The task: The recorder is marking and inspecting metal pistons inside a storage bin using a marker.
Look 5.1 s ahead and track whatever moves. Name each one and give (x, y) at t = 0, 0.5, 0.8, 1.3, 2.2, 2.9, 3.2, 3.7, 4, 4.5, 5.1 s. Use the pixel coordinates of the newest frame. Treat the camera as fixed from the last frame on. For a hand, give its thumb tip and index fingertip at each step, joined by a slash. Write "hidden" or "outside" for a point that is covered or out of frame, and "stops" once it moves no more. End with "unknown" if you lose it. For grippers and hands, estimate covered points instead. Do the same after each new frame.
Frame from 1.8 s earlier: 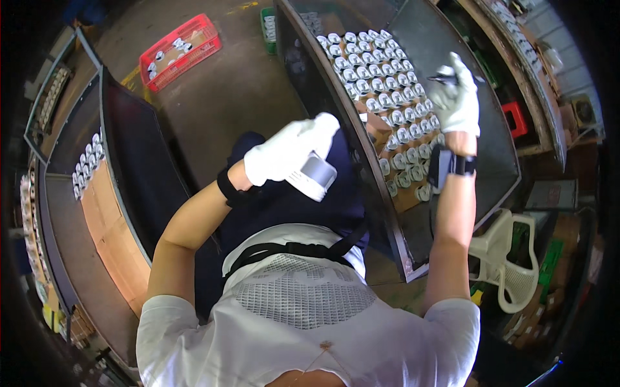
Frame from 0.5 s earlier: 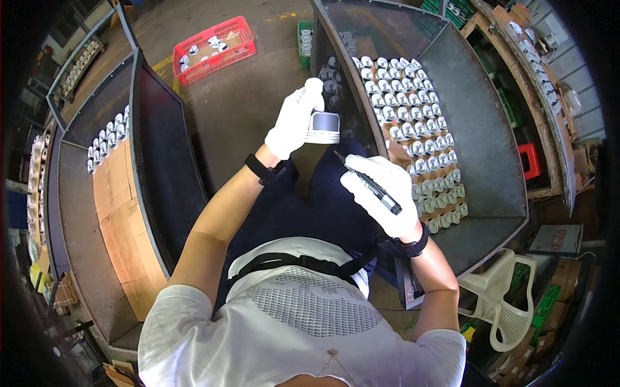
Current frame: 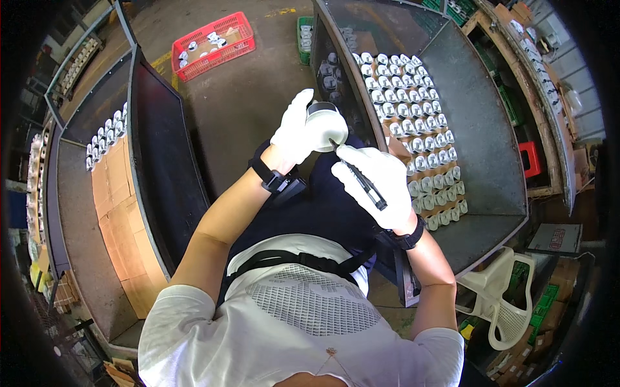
metal piston with dark skirt patch: (325, 126) (327, 127) (322, 125) (315, 144) (263, 55) (233, 32) (233, 32) (233, 32) (233, 32) (233, 32) hidden
black marker pen: (361, 178) (364, 167) (371, 167) (360, 142) hidden (354, 93) (370, 127) (390, 147) (393, 131) (396, 100) (422, 138)
black marker cap: hidden hidden hidden (312, 106) hidden (266, 143) (298, 134) hidden hidden hidden hidden
left hand: (323, 111)/(323, 95) (310, 96)/(332, 104) (307, 86)/(319, 102) (309, 87)/(316, 112) (244, 143)/(258, 150) (275, 144)/(286, 133) (308, 139)/(318, 139) (339, 137)/(347, 143) (368, 117)/(376, 119) (400, 111)/(404, 93) (408, 146)/(413, 137)
right hand: (344, 176)/(345, 156) (348, 162)/(348, 143) (353, 170)/(351, 151) (338, 153)/(336, 140) (273, 48)/(276, 53) (332, 78)/(326, 86) (352, 123)/(349, 114) (371, 159)/(365, 136) (412, 152)/(418, 129) (418, 153)/(416, 160) (430, 210)/(433, 212)

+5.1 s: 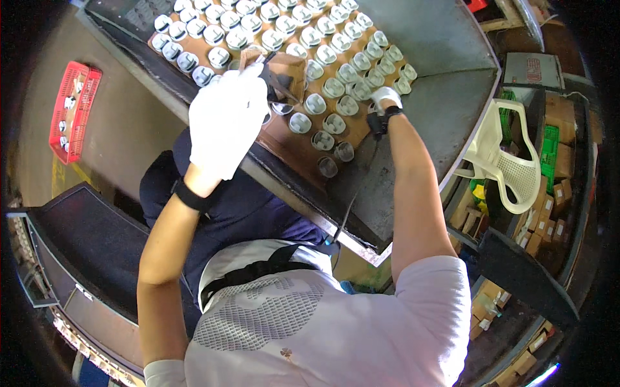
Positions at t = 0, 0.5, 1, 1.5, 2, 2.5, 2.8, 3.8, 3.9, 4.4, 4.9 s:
black marker pen: (265, 61) (237, 113) (241, 118) (245, 72) (241, 86) (237, 101) stops
metal piston with dark skirt patch: hidden (377, 112) (386, 104) (318, 34) (302, 65) (308, 86) (312, 85) (311, 81) (309, 81) (320, 72) (362, 4)
left hand: (252, 90)/(252, 71) (246, 100)/(252, 84) (247, 103)/(251, 89) (254, 95)/(253, 89) (295, 100)/(296, 60) (302, 102)/(312, 86) (302, 105)/(313, 97) (301, 111)/(311, 102) (300, 113)/(311, 103) (300, 114)/(310, 106) (298, 103)/(308, 77)
right hand: (367, 95)/(372, 93) (374, 117)/(376, 110) (380, 103)/(383, 105) (328, 54)/(329, 41) (321, 85)/(314, 65) (330, 78)/(315, 70) (332, 82)/(320, 70) (329, 87)/(321, 69) (330, 84)/(321, 70) (325, 87)/(321, 75) (353, 30)/(358, 21)

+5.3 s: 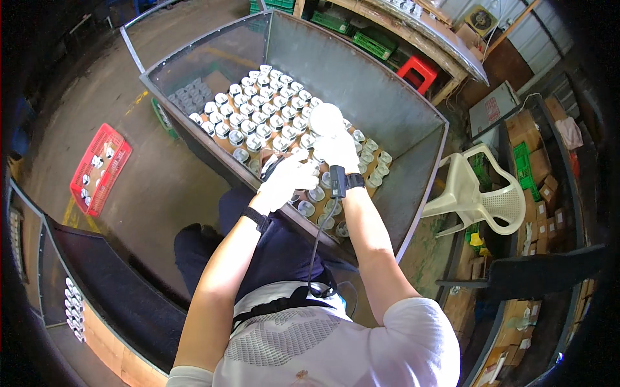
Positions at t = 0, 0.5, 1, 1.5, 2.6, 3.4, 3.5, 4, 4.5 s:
metal piston with dark skirt patch: (325, 120) (324, 131) (311, 144) (312, 145) (312, 147) (312, 146) (311, 146) (322, 136) (324, 136)
left hand: (307, 168)/(311, 156) (309, 168)/(313, 157) (307, 175)/(313, 175) (309, 171)/(312, 168) (311, 166)/(314, 155) (311, 166)/(313, 154) (311, 165)/(312, 153) (306, 164)/(309, 157) (305, 163)/(307, 156)
right hand: (320, 138)/(323, 128) (316, 146)/(320, 137) (316, 153)/(311, 140) (316, 155)/(315, 142) (316, 160)/(313, 150) (315, 160)/(312, 150) (316, 160)/(313, 150) (316, 155)/(312, 138) (314, 154)/(314, 151)

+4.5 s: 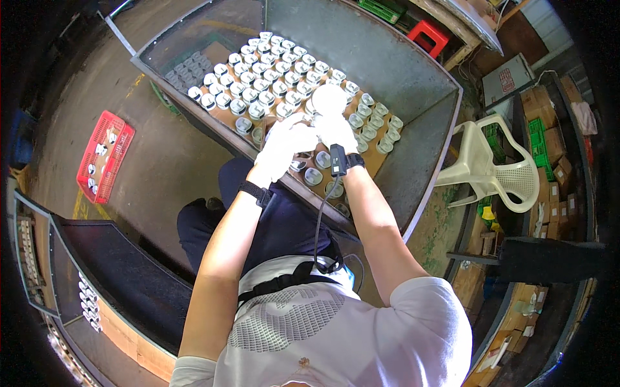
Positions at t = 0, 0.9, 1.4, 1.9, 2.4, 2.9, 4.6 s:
metal piston with dark skirt patch: (328, 100) (334, 100) (340, 99) (337, 99) (326, 94) (261, 101) (261, 137)
left hand: (306, 129)/(309, 122) (308, 132)/(310, 122) (308, 132)/(309, 119) (308, 132)/(312, 122) (287, 120)/(287, 105) (262, 110)/(263, 95) (256, 119)/(261, 104)
right hand: (318, 119)/(318, 116) (319, 121)/(322, 112) (322, 121)/(324, 112) (323, 120)/(323, 120) (313, 119)/(316, 105) (277, 124)/(270, 115) (289, 90)/(283, 83)

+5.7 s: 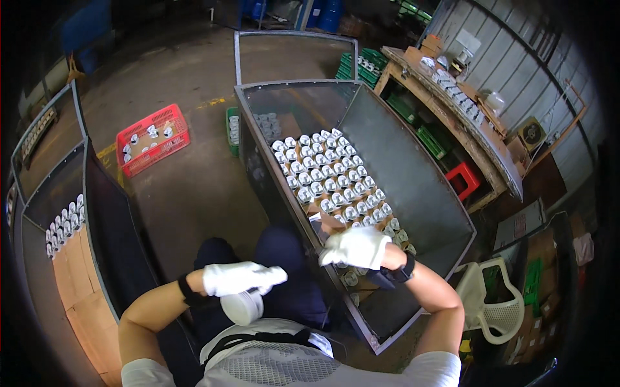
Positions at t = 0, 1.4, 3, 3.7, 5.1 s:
black marker pen: hidden (280, 245) (295, 245) hidden hidden
metal piston with dark skirt patch: (242, 307) (220, 240) hidden hidden hidden
metal piston with dark skirt patch: hidden hidden hidden (400, 250) (390, 269)
left hand: (280, 273)/(273, 289) (201, 221)/(210, 224) (290, 234)/(293, 223) (333, 215)/(334, 203) (322, 228)/(331, 221)
right hand: (331, 258)/(335, 254) (288, 250)/(294, 246) (303, 255)/(303, 254) (336, 237)/(339, 240) (387, 277)/(389, 277)

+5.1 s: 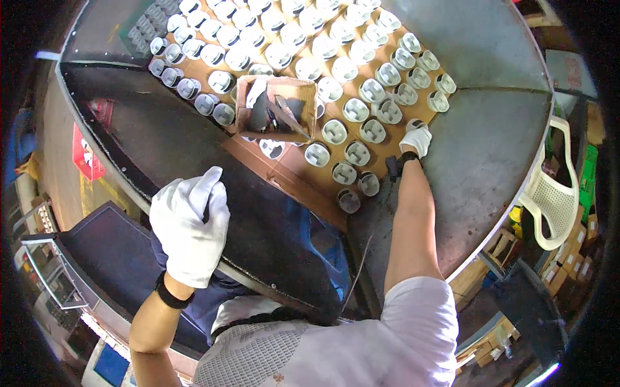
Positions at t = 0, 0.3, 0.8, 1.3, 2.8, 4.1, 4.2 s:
metal piston with dark skirt patch: (417, 128) (404, 82) (219, 340) (212, 356) (215, 375) (383, 181) (428, 140)
left hand: (214, 189)/(220, 171) (216, 188)/(217, 174) (218, 181)/(217, 183) (306, 237)/(309, 195) (298, 251)/(298, 202) (265, 216)/(279, 173) (259, 207)/(269, 174)
right hand: (416, 126)/(419, 125) (403, 95)/(404, 88) (334, 96)/(322, 59) (336, 152)/(332, 117) (319, 194)/(313, 170) (423, 121)/(418, 109) (442, 112)/(442, 101)

